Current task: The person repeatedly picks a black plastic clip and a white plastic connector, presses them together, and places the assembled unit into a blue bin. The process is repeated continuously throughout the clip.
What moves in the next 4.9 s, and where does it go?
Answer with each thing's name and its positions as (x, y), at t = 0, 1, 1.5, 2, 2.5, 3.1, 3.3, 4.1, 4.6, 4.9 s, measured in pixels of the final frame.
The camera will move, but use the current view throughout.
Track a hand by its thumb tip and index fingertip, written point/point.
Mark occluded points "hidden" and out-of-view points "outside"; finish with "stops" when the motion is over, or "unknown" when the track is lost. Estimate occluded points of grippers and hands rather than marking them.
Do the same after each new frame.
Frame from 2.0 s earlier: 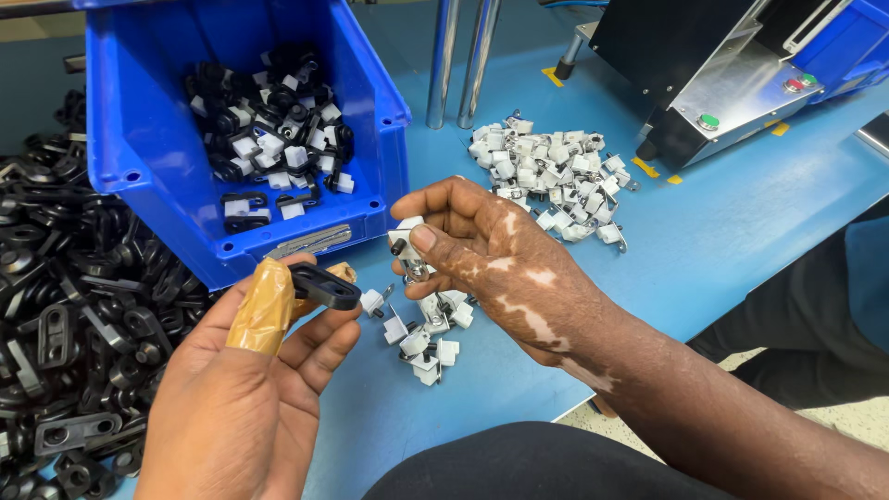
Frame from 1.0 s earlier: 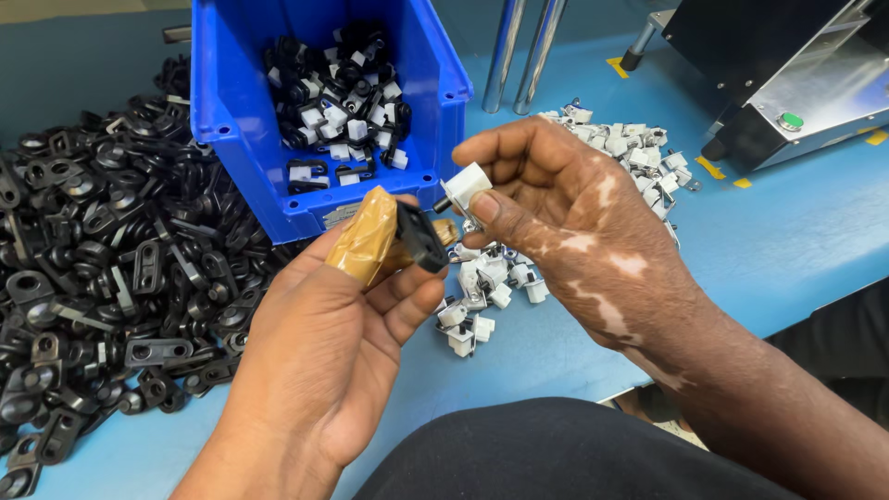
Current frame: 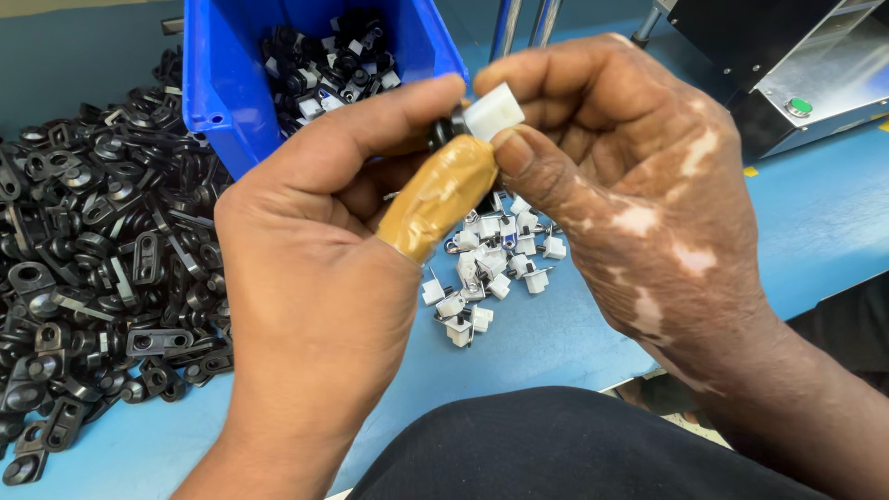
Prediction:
black plastic clip: (451, 133) (495, 139) (534, 124) (509, 131) (491, 146) (177, 275) (48, 291) (372, 195) (519, 152) hidden
white plastic connector: (492, 114) (555, 90) (608, 102) (569, 133) (497, 199) (191, 315) (78, 348) (388, 259) (537, 173) (527, 193)
left hand: (468, 179)/(449, 98) (457, 141)/(442, 97) (498, 96)/(475, 73) (463, 152)/(445, 111) (446, 166)/(438, 116) (146, 287)/(130, 216) (38, 328)/(8, 245) (330, 222)/(308, 160) (457, 138)/(493, 118) (459, 227)/(482, 217)
right hand: (498, 149)/(493, 93) (523, 134)/(592, 76) (551, 126)/(573, 82) (521, 164)/(528, 109) (449, 261)/(509, 155) (158, 395)/(196, 264) (12, 453)/(43, 298) (322, 348)/(387, 206) (505, 253)/(579, 141) (486, 240)/(500, 189)

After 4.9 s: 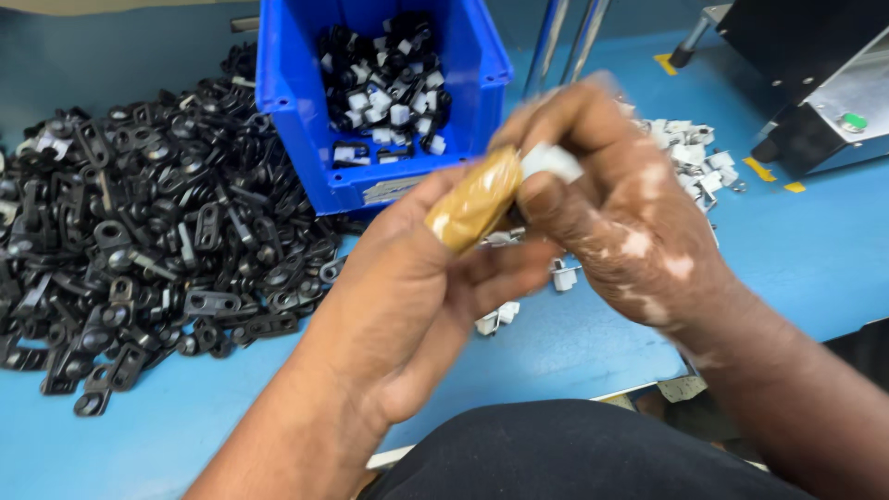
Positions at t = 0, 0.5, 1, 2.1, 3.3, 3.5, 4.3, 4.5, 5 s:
black plastic clip: hidden (315, 313) (329, 287) (465, 213) (487, 193) (500, 162) (506, 137) (489, 154) (447, 150)
white plastic connector: hidden (417, 264) (424, 260) (487, 170) (519, 129) (538, 127) (539, 120) (539, 128) (446, 171)
left hand: (484, 202)/(506, 197) (329, 329)/(316, 291) (322, 336)/(350, 301) (425, 202)/(457, 178) (487, 124)/(486, 100) (488, 102)/(492, 73) (455, 156)/(448, 135) (439, 158)/(434, 132) (411, 139)/(376, 89)
right hand: (509, 200)/(525, 165) (464, 136)/(473, 109) (442, 271)/(420, 252) (496, 193)/(496, 158) (494, 175)/(540, 87) (519, 178)/(568, 112) (497, 172)/(547, 108) (487, 150)/(527, 131) (434, 190)/(450, 143)

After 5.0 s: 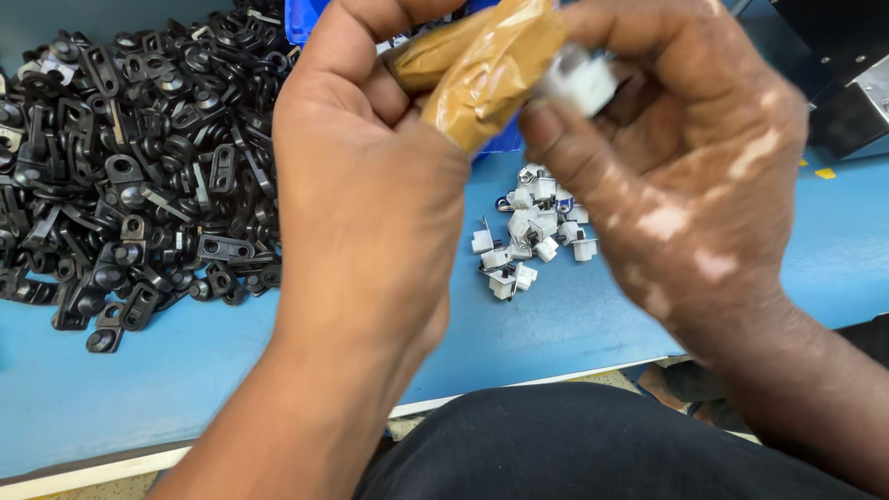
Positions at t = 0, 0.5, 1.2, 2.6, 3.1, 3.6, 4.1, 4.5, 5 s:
black plastic clip: (558, 67) (537, 89) (510, 98) hidden hidden hidden hidden hidden hidden
white plastic connector: (583, 83) (564, 108) (542, 114) hidden hidden hidden hidden hidden hidden
black plastic clip: hidden hidden hidden (402, 345) (489, 213) (489, 176) (455, 130) (466, 145) (518, 68)
white plastic connector: (482, 240) (482, 240) (482, 240) (533, 202) (524, 179) (562, 112) (523, 130) (515, 117) outside
left hand: (512, 51)/outside (503, 80)/(506, 2) (426, 94)/(466, 101) (419, 360)/(416, 311) (468, 215)/(465, 195) (448, 147)/(473, 135) (443, 127)/(486, 151) (423, 129)/(477, 142) (496, 84)/outside
right hand: (538, 116)/(563, 58) (519, 136)/(577, 54) (511, 170)/(531, 98) (532, 193)/(534, 202) (526, 192)/(523, 176) (560, 142)/(558, 79) (531, 155)/(527, 105) (524, 149)/(513, 84) (537, 33)/outside

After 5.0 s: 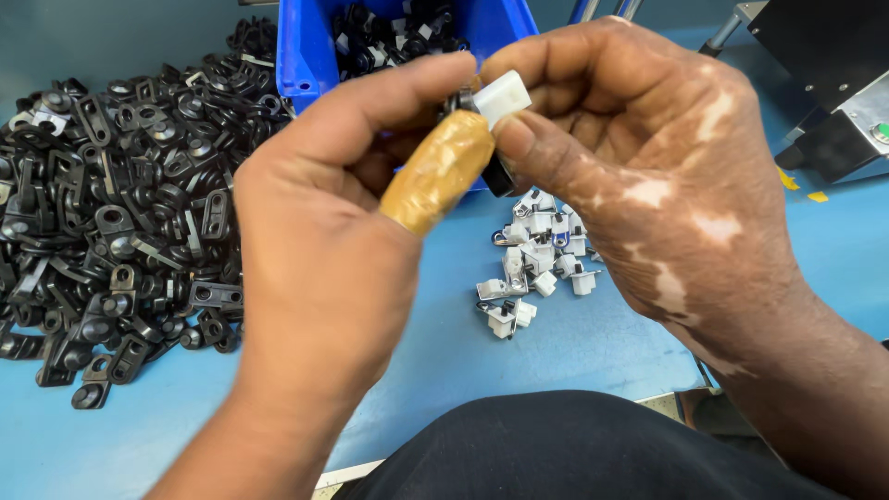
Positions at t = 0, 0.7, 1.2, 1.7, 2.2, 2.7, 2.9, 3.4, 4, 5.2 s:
black plastic clip: (483, 146) (478, 220) (491, 174) (505, 176) (496, 163) (503, 94) (507, 142) (527, 158) hidden hidden
white plastic connector: (500, 100) (523, 164) (542, 138) (564, 144) (571, 152) (520, 158) (518, 184) (533, 192) hidden hidden
black plastic clip: (393, 306) (393, 306) (393, 306) (393, 306) (393, 306) (393, 306) (393, 306) (393, 306) (393, 306) (450, 198)
white plastic connector: (490, 289) (490, 289) (490, 289) (490, 289) (490, 289) (490, 289) (490, 289) (490, 289) (490, 289) (488, 173)
left hand: (466, 159)/(454, 83) (465, 184)/(461, 119) (446, 141)/(452, 127) (471, 160)/(463, 135) (456, 134)/(443, 96) (461, 148)/(433, 64) (471, 124)/(445, 58) (476, 192)/(458, 142) (367, 295)/(370, 262) (401, 204)/(446, 215)
right hand: (495, 123)/(487, 72) (501, 216)/(532, 127) (517, 190)/(568, 123) (515, 179)/(544, 131) (516, 153)/(519, 132) (470, 216)/(542, 108) (454, 238)/(556, 135) (492, 252)/(571, 178) (526, 164)/(539, 55) (506, 202)/(499, 150)

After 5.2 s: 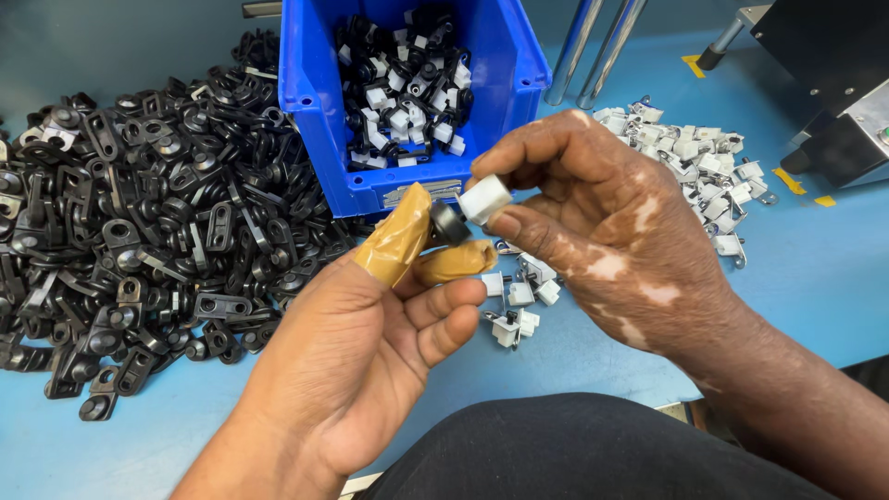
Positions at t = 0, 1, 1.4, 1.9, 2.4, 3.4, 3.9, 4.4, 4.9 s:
black plastic clip: (447, 222) (472, 228) (476, 221) (528, 164) (513, 172) (309, 322) (384, 375) (523, 451) hidden
white plastic connector: (483, 199) (487, 181) (505, 178) (559, 142) (591, 149) (334, 373) (416, 391) (542, 421) hidden
left hand: (400, 228)/(444, 237) (443, 206)/(440, 174) (461, 167)/(454, 131) (506, 184)/(477, 129) (467, 170)/(450, 130) (305, 364)/(271, 290) (326, 369)/(330, 268) (366, 275)/(400, 271) (361, 301)/(352, 280)
right hand: (501, 226)/(493, 176) (493, 219)/(497, 162) (513, 222)/(527, 159) (539, 196)/(591, 134) (539, 184)/(541, 155) (291, 452)/(323, 349) (361, 487)/(444, 276) (516, 481)/(432, 337) (488, 374)/(471, 312)

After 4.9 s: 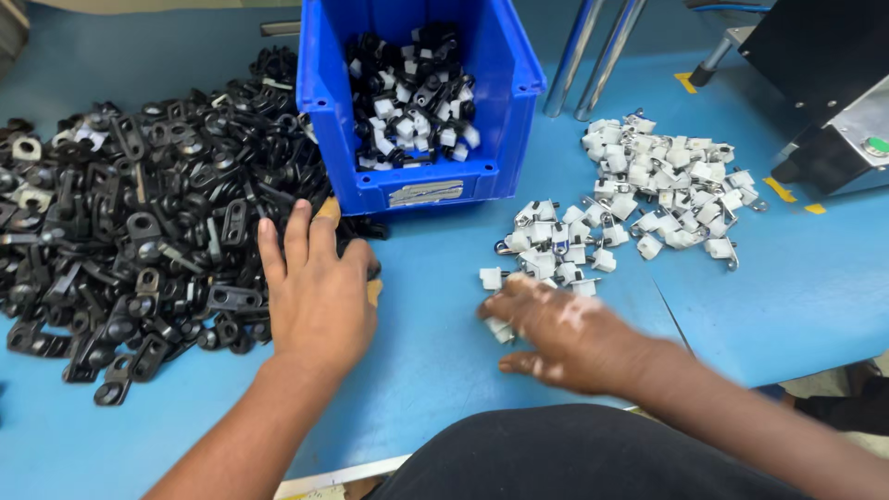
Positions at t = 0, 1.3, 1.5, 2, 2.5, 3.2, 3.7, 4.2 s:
black plastic clip: (369, 269) (492, 198) (519, 219) (531, 178) (562, 182) (533, 179) (525, 167) hidden
white plastic connector: (500, 328) (531, 208) (536, 198) (546, 153) (581, 135) (576, 125) (589, 134) (642, 139)
left hand: (374, 284)/(366, 264) (459, 213)/(501, 219) (473, 202)/(499, 188) (489, 178)/(505, 141) (535, 161)/(536, 120) (510, 160)/(508, 119) (492, 146)/(488, 124) (552, 129)/(525, 72)
right hand: (493, 352)/(477, 296) (533, 222)/(535, 180) (541, 208)/(529, 164) (550, 174)/(553, 120) (583, 158)/(575, 112) (564, 171)/(614, 93) (555, 157)/(607, 109) (583, 144)/(618, 101)

